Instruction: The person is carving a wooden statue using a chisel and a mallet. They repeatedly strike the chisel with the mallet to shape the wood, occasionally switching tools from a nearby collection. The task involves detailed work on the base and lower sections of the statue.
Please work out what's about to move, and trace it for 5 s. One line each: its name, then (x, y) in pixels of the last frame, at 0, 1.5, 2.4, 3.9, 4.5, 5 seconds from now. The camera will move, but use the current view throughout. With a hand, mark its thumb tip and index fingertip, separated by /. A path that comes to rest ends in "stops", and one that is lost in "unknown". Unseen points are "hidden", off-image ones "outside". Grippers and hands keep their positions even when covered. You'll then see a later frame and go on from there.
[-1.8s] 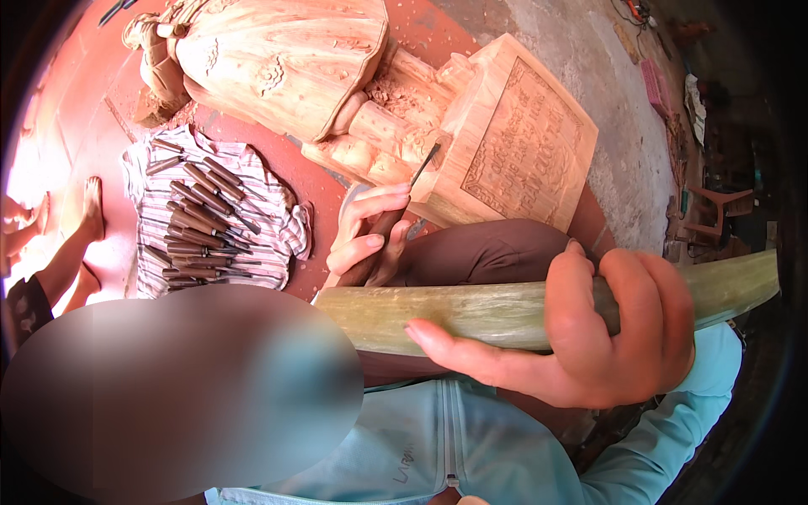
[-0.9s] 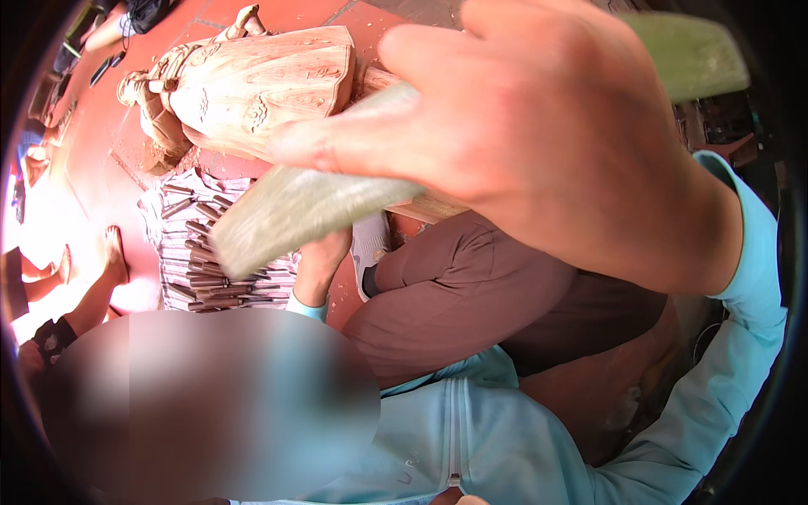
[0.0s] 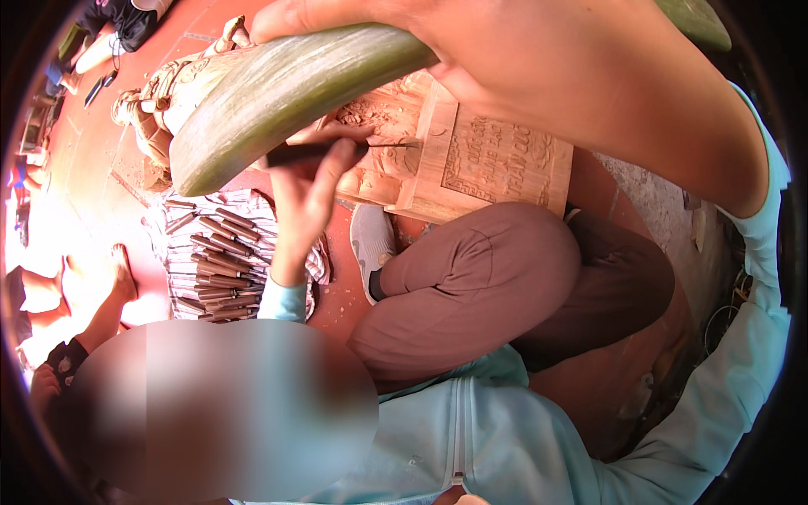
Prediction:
green wooden mallet: (391, 53) (423, 137) (391, 168) (390, 86) (350, 97) (370, 27)
narrow chisel with dark wooden handle: (331, 151) hidden hidden (325, 183) (322, 166) (340, 142)
left hand: (343, 150)/(312, 122) (345, 227)/(329, 210) (357, 206)/(353, 187) (341, 170)/(282, 158) (342, 156)/(322, 136) (362, 136)/(297, 93)
right hand: (505, 133)/(458, 96) (502, 190)/(450, 162) (490, 179)/(433, 147) (540, 127)/(487, 73) (453, 121)/(390, 84) (476, 73)/(417, 29)

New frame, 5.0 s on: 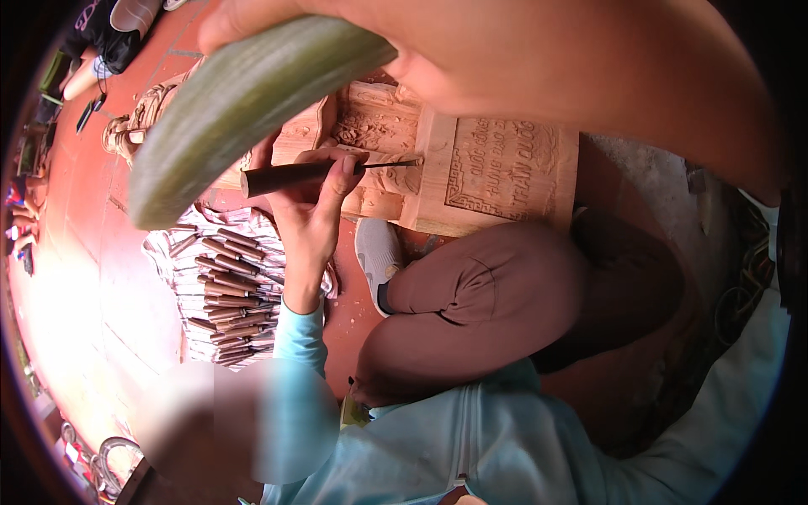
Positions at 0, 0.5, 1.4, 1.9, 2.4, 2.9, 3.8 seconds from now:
green wooden mallet: (335, 50) (306, 10) (422, 27) (510, 184) (458, 200) (454, 218) (390, 237)
narrow chisel with dark wooden handle: (322, 172) (315, 138) (313, 204) (324, 277) hidden hidden hidden
left hand: (345, 163)/(270, 123) (343, 137)/(289, 84) (326, 193)/(257, 175) (339, 232)/(278, 248) (370, 254)/(358, 233) (375, 250)/(340, 240) (346, 237)/(313, 230)
right hand: (461, 89)/(389, 46) (477, 56)/(404, 6) (596, 124)/(542, 42) (551, 167)/(465, 99) (531, 198)/(446, 157) (499, 191)/(407, 158) (502, 181)/(428, 149)

